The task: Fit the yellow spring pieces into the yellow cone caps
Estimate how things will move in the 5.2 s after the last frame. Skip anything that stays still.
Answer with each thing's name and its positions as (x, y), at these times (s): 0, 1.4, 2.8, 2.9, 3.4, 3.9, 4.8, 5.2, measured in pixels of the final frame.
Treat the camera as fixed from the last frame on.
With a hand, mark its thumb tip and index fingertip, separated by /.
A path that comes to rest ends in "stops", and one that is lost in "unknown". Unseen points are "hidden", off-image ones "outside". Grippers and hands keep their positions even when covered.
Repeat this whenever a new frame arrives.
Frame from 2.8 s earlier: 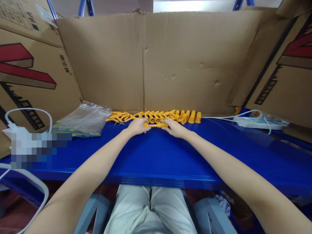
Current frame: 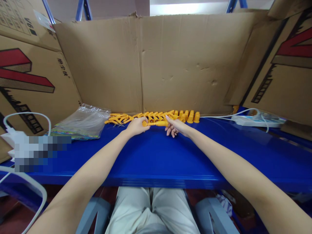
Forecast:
yellow cone cap: (162, 124) (160, 122) (163, 123) (163, 124) (165, 126) (167, 119) (171, 119) (171, 118)
left hand: (149, 126)/(147, 124) (150, 127)/(146, 123) (153, 127)/(148, 124) (153, 127)/(148, 124) (154, 128)/(150, 122) (155, 126)/(150, 112) (149, 128)/(147, 129) (149, 128)/(147, 130)
right hand: (165, 115)/(165, 128) (162, 120)/(165, 124) (158, 129)/(159, 123) (158, 129)/(159, 125) (159, 124)/(164, 129) (166, 116)/(166, 115) (170, 117)/(167, 115) (168, 117)/(166, 116)

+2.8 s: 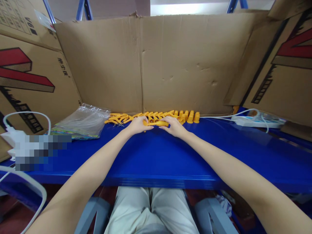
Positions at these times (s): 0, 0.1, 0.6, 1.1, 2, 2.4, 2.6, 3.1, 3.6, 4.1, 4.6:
yellow cone cap: (163, 124) (163, 124) (165, 127) (167, 119) (171, 119) (171, 118) (171, 118) (173, 120) stops
yellow cone cap: hidden hidden hidden hidden hidden hidden hidden hidden hidden (191, 111) (179, 123)
left hand: (153, 127)/(148, 124) (153, 127)/(148, 124) (154, 128)/(150, 122) (155, 126)/(150, 112) (148, 128)/(147, 129) (149, 128)/(147, 130) (149, 128)/(147, 130) (149, 129)/(147, 131) (149, 129)/(147, 131) (149, 129)/(148, 131) (143, 125)/(142, 126)
right hand: (158, 129)/(159, 123) (158, 129)/(159, 125) (159, 125)/(164, 129) (166, 116)/(166, 115) (170, 117)/(167, 115) (168, 117)/(166, 116) (168, 117)/(166, 116) (170, 112)/(169, 114) (184, 120)/(181, 118) (191, 116)/(191, 113) (174, 128)/(179, 127)

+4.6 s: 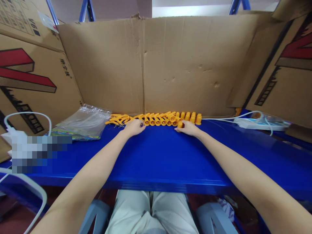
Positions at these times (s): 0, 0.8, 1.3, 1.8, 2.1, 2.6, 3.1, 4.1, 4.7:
yellow spring piece: hidden (110, 120) (118, 106) (148, 124) stops
yellow cone cap: (180, 124) (180, 125) (179, 125) (170, 127) (167, 127) (165, 126) stops
left hand: (144, 126)/(143, 127) (117, 126)/(119, 123) (118, 109)/(120, 106) (150, 125)/(150, 124) (152, 126)/(152, 125) (150, 126)/(154, 120) (151, 128)/(152, 124) (149, 128)/(150, 124) (149, 128)/(149, 124)
right hand: (175, 129)/(180, 128) (175, 129)/(180, 128) (174, 129)/(179, 128) (172, 129)/(170, 126) (167, 130)/(165, 126) (163, 129)/(160, 126) (165, 129)/(160, 124) (166, 122)/(169, 132) (162, 130)/(163, 120)

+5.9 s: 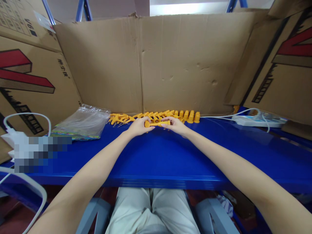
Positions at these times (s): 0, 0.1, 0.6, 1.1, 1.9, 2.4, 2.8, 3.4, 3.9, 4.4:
yellow spring piece: (150, 124) (150, 124) (150, 124) (150, 125) (150, 124) (150, 124) (155, 115) hidden hidden hidden
yellow cone cap: (165, 123) (165, 123) (163, 124) (163, 124) (163, 124) (164, 124) (171, 114) (164, 118) (167, 117) (167, 117)
left hand: (154, 128)/(150, 124) (154, 128)/(150, 124) (154, 128)/(150, 124) (153, 128)/(149, 124) (153, 128)/(149, 124) (153, 128)/(150, 124) (153, 126)/(151, 117) (151, 127)/(150, 129) stops
right hand: (161, 125)/(160, 121) (161, 124)/(160, 121) (161, 121)/(161, 122) (166, 120)/(165, 119) (164, 122)/(164, 122) (164, 121)/(166, 122) (170, 111)/(172, 110) (163, 118)/(159, 117) (166, 109)/(165, 109) (177, 115)/(176, 112)

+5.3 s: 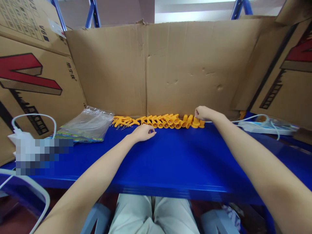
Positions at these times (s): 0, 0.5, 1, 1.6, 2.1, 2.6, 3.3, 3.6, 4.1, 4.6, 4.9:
yellow spring piece: hidden hidden (117, 121) (124, 114) (150, 126) (151, 127) stops
yellow cone cap: (196, 120) (192, 124) (191, 126) (189, 126) (174, 131) (173, 129) (169, 128) stops
left hand: (155, 133)/(154, 134) (143, 124)/(143, 125) (123, 127)/(123, 123) (125, 118)/(125, 115) (148, 129)/(149, 126) (149, 130)/(150, 128) (153, 131)/(153, 128) stops
right hand: (197, 117)/(195, 118) (190, 126)/(191, 122) (188, 127)/(192, 121) (187, 131)/(188, 126) (175, 135)/(175, 131) (173, 132)/(172, 128) (168, 131)/(165, 126) (170, 131)/(169, 125) (171, 120)/(172, 131) (170, 122)/(173, 131) (171, 120)/(172, 132)

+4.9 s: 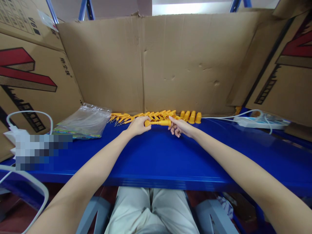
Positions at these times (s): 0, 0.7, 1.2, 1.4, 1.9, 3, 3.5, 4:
right hand: (168, 116)/(169, 128) (167, 117)/(168, 127) (167, 126)/(165, 119) (166, 121)/(166, 126) (165, 126)/(165, 122) (163, 124)/(164, 124) (165, 117)/(166, 128) (166, 116)/(165, 127)

